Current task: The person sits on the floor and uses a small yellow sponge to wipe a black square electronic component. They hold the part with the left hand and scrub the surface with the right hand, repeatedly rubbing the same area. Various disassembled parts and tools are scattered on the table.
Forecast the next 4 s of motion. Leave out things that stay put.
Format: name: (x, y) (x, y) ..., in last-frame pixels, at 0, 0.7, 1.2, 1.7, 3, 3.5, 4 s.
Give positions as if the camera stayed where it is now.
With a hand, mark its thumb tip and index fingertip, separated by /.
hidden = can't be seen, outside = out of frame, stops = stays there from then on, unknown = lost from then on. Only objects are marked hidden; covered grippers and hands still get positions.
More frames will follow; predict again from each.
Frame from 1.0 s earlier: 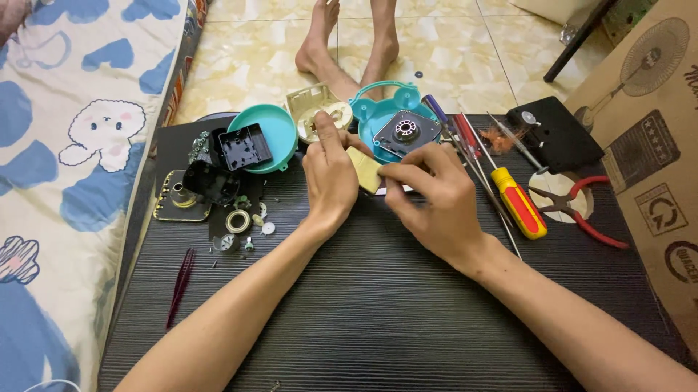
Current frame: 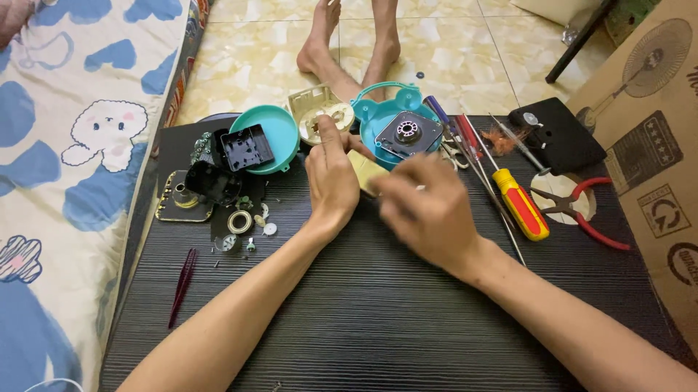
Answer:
right hand: (384, 188)/(375, 184) (382, 176)/(370, 171) (374, 197)/(365, 193) (389, 177)/(378, 172) (396, 173)/(381, 169) (376, 198)/(367, 196) (379, 202)/(376, 200)

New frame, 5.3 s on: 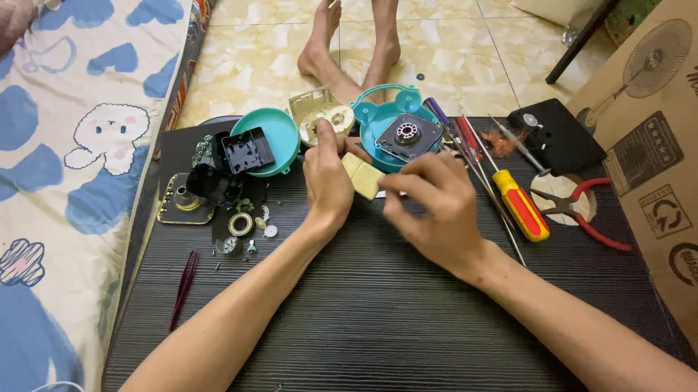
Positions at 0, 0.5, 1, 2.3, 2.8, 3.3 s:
right hand: (388, 186)/(381, 184) (378, 206)/(369, 207) (392, 188)/(384, 185) (384, 188)/(379, 186) (371, 206)/(366, 204) (378, 187)/(370, 182)

